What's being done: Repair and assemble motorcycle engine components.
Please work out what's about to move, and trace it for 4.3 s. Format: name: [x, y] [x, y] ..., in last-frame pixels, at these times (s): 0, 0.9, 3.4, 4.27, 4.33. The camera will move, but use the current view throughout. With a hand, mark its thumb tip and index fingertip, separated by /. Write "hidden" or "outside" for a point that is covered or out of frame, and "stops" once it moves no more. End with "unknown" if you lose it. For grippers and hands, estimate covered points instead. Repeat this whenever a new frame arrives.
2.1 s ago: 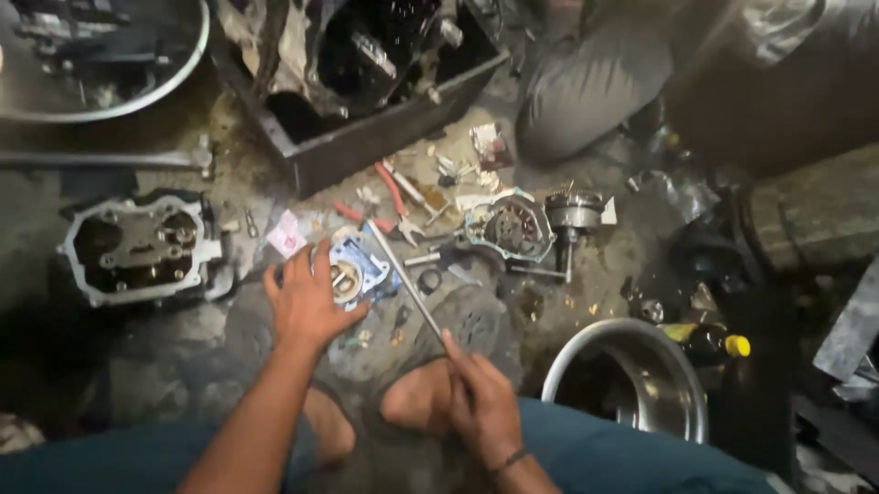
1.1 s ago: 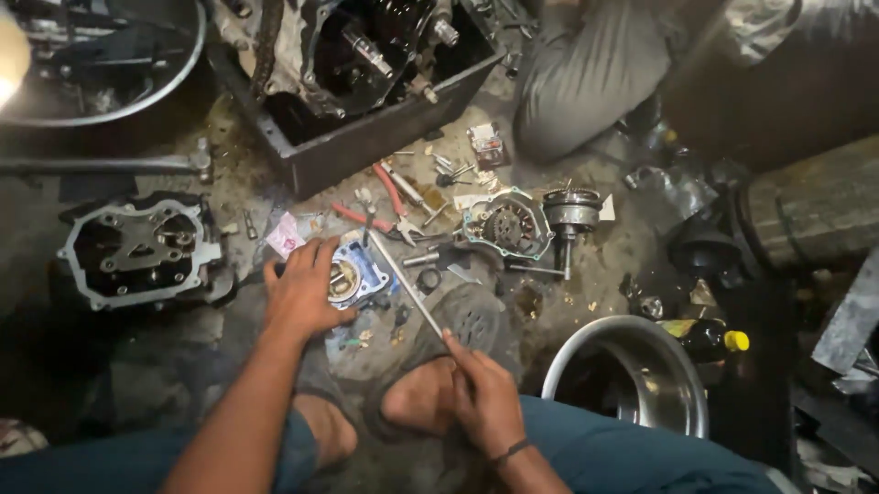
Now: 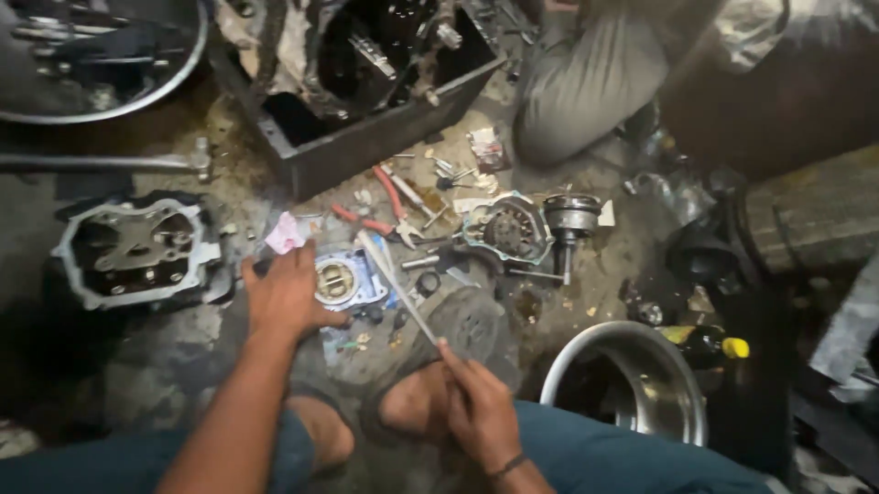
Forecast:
metal T-handle socket wrench: [401, 292] [404, 299] hidden [491, 300] [491, 300]
left hand: [347, 321]/[312, 230] [332, 323]/[319, 230] [413, 309]/[421, 297] [366, 277]/[348, 238] [364, 277]/[349, 238]
right hand: [453, 379]/[442, 340] [456, 387]/[444, 345] [575, 317]/[572, 289] [420, 299]/[422, 299] [412, 295]/[415, 293]

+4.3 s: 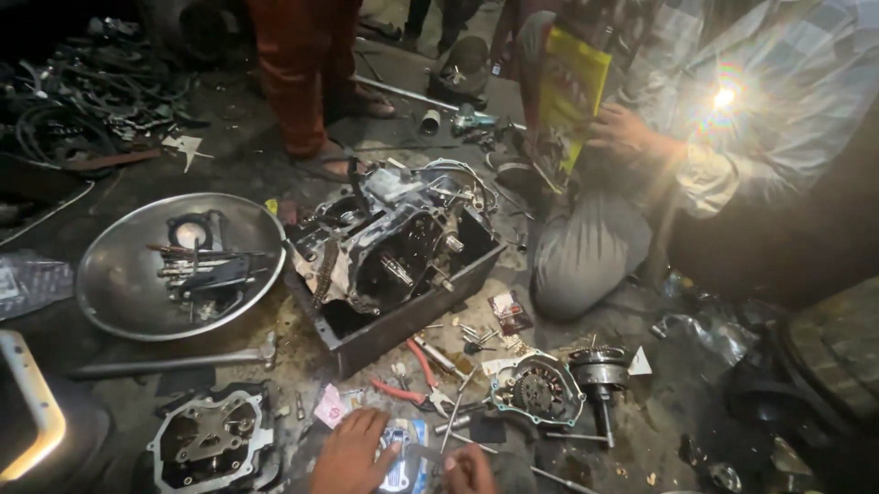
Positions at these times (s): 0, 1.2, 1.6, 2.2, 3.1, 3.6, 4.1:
engine cylinder block with piston: [389, 457] hidden [381, 441] [383, 451] [385, 451] stops
thin flat metal scraper blade: hidden hidden [396, 465] [404, 470] [405, 459] [411, 462] [409, 435]
left hand: [395, 448]/[382, 411] [374, 409]/[373, 350] [390, 481]/[385, 403] [398, 482]/[391, 408] [398, 473]/[392, 414] stops
right hand: [449, 463]/[452, 460] [426, 404]/[425, 395] [415, 481]/[410, 471] [424, 488]/[412, 470] [422, 474]/[410, 462] [429, 485]/[414, 465] [421, 454]/[410, 443]

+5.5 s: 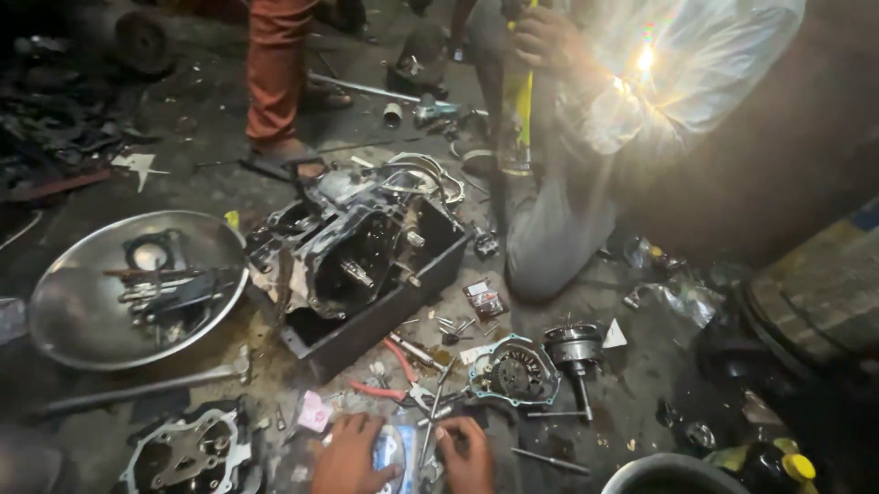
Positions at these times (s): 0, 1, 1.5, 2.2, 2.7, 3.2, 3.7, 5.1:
thin flat metal scraper blade: hidden [404, 486] [410, 459] [406, 457] [412, 465] [409, 473] [412, 465] [402, 460]
left hand: [394, 481]/[379, 422] outside/[378, 423] outside/[381, 422] [378, 447]/[378, 424] stops
right hand: [439, 432]/[440, 432] outside [425, 467]/[417, 454] [419, 467]/[414, 455] [418, 471]/[418, 463] [419, 473]/[419, 466] [421, 471]/[420, 464] [414, 460]/[412, 454]

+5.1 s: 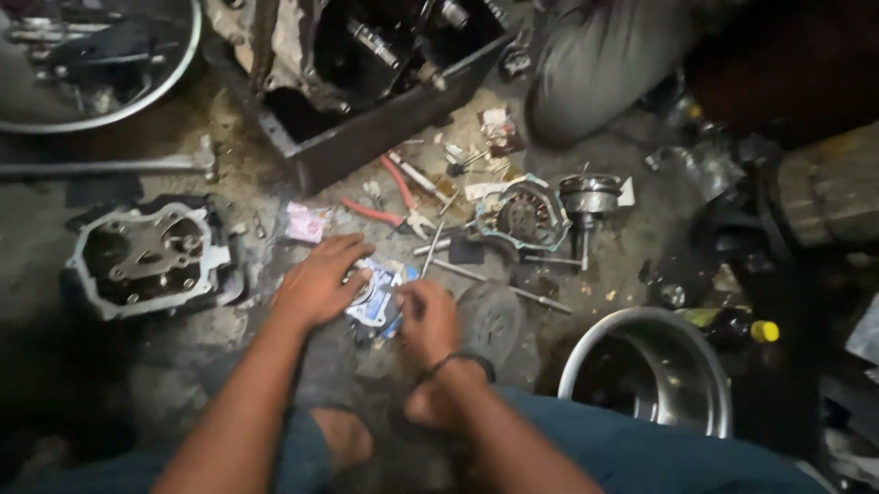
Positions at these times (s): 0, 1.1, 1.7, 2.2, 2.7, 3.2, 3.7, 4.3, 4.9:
engine cylinder block with piston: [368, 292] [367, 291] [358, 294] [358, 294] [368, 304] [364, 302] [366, 296] [374, 301] [384, 307]
thin flat metal scraper blade: [394, 292] [399, 292] [394, 295] [407, 297] [397, 296] [397, 297] [384, 300] [415, 285] [454, 268]
left hand: [369, 277]/[371, 250] [366, 280]/[369, 253] [336, 186]/[356, 153] [409, 229]/[410, 193] [368, 309]/[390, 280] [369, 307]/[389, 282] [369, 304]/[384, 281] [260, 23]/outside [179, 231]/[294, 158]
right hand: [408, 294]/[405, 289] [414, 306]/[407, 295] [405, 306]/[401, 299] [416, 303]/[412, 294] [408, 304]/[403, 297] [405, 303]/[404, 296] [393, 306]/[393, 299] [407, 313]/[403, 303] [556, 244]/[474, 220]

